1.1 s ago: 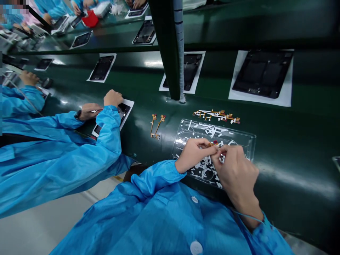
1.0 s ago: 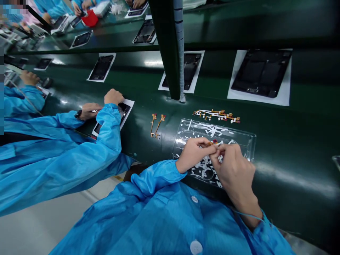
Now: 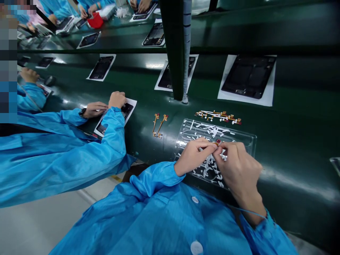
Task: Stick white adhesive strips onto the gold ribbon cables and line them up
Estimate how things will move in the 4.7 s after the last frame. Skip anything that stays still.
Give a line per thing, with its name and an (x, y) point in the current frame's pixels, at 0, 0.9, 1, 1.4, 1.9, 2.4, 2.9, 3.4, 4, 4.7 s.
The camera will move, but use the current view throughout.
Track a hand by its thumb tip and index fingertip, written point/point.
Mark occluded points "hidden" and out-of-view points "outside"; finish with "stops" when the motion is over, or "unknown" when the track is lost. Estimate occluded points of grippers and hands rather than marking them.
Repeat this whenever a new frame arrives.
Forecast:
gold ribbon cable: (218, 144) (159, 126) (147, 123) stops
gold ribbon cable: hidden hidden hidden hidden hidden hidden hidden (217, 118) (226, 137) (220, 142)
left hand: (217, 147)/(220, 152) (154, 129)/(161, 128) (144, 128)/(150, 127) (142, 137)/(144, 133) (170, 143)/(172, 146) (181, 144)/(182, 148) (186, 146)/(187, 149) (198, 145)/(198, 148) (217, 142)/(220, 138) (215, 143)/(218, 143)
right hand: (221, 149)/(221, 148) (149, 122)/(153, 124) (140, 117)/(144, 119) (151, 105)/(152, 106) (206, 118)/(213, 116) (207, 118)/(211, 119) (207, 119)/(213, 120) (226, 118)/(225, 120) (238, 133)/(238, 132) (222, 148)/(221, 146)

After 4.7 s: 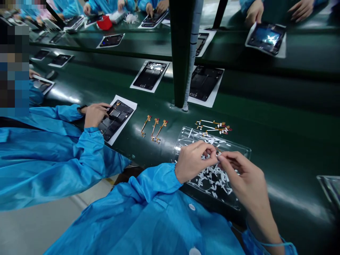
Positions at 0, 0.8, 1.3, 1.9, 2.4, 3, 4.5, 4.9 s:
left hand: (213, 154)/(215, 154) (214, 156)/(216, 153) (212, 155)/(211, 155) (213, 159)/(214, 159) (213, 160)/(217, 156) (209, 154)/(210, 148) (217, 162)/(215, 159) (215, 162)/(215, 159)
right hand: (219, 160)/(218, 157) (218, 157)/(217, 156) (216, 159)/(214, 158) (217, 162)/(212, 162) (223, 164)/(220, 165) (219, 168)/(216, 166) (226, 167)/(220, 149) (221, 165)/(219, 162)

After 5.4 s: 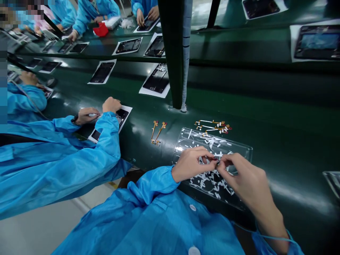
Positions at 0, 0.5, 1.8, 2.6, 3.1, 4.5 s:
gold ribbon cable: (217, 161) (215, 155) (204, 152) (137, 128) stops
gold ribbon cable: hidden hidden hidden hidden (208, 130) (215, 146)
left hand: (216, 163)/(215, 161) (216, 156)/(213, 156) (200, 156)/(202, 157) (134, 155)/(141, 150) (173, 152)/(172, 156) (211, 146)/(212, 145)
right hand: (222, 163)/(222, 164) (218, 163)/(219, 166) (214, 162)/(212, 155) (145, 115)/(147, 115) (205, 133)/(205, 128) (218, 153)/(215, 150)

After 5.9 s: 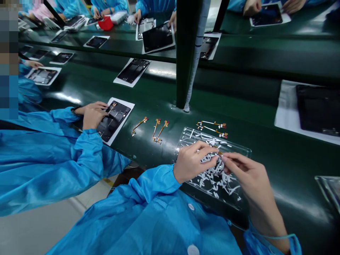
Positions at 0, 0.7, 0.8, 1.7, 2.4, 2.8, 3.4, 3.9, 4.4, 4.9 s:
gold ribbon cable: (219, 154) (220, 158) (223, 157) (220, 157) (214, 151) (222, 155) (219, 160) (219, 162) (219, 160) (206, 149)
left hand: (217, 155)/(217, 152) (209, 152)/(211, 153) (202, 148)/(208, 148) (207, 155)/(211, 155) (205, 143)/(207, 144) (224, 161)/(221, 147) (219, 159)/(220, 157) (217, 160)/(219, 161) (215, 159)/(222, 157) (202, 152)/(210, 149)
right hand: (222, 158)/(221, 157) (223, 163)/(222, 162) (227, 163)/(224, 163) (225, 164)/(222, 161) (220, 167)/(218, 163) (219, 166)/(217, 162) (220, 165)/(217, 162) (222, 167)/(219, 165) (221, 166)/(217, 164) (261, 183)/(255, 161)

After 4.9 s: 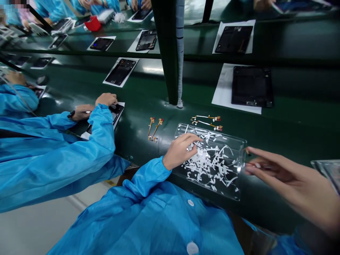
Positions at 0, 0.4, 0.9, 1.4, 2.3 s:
gold ribbon cable: (199, 143) (216, 156) (212, 153) (210, 151) (210, 145)
left hand: (195, 146)/(203, 142) (216, 158)/(216, 157) (210, 155)/(212, 154) (212, 154)/(205, 154) (211, 148)/(210, 151)
right hand: (252, 171)/(246, 151) (218, 162)/(213, 140) (217, 159)/(215, 156) (214, 153)/(216, 156) (212, 154)/(211, 147)

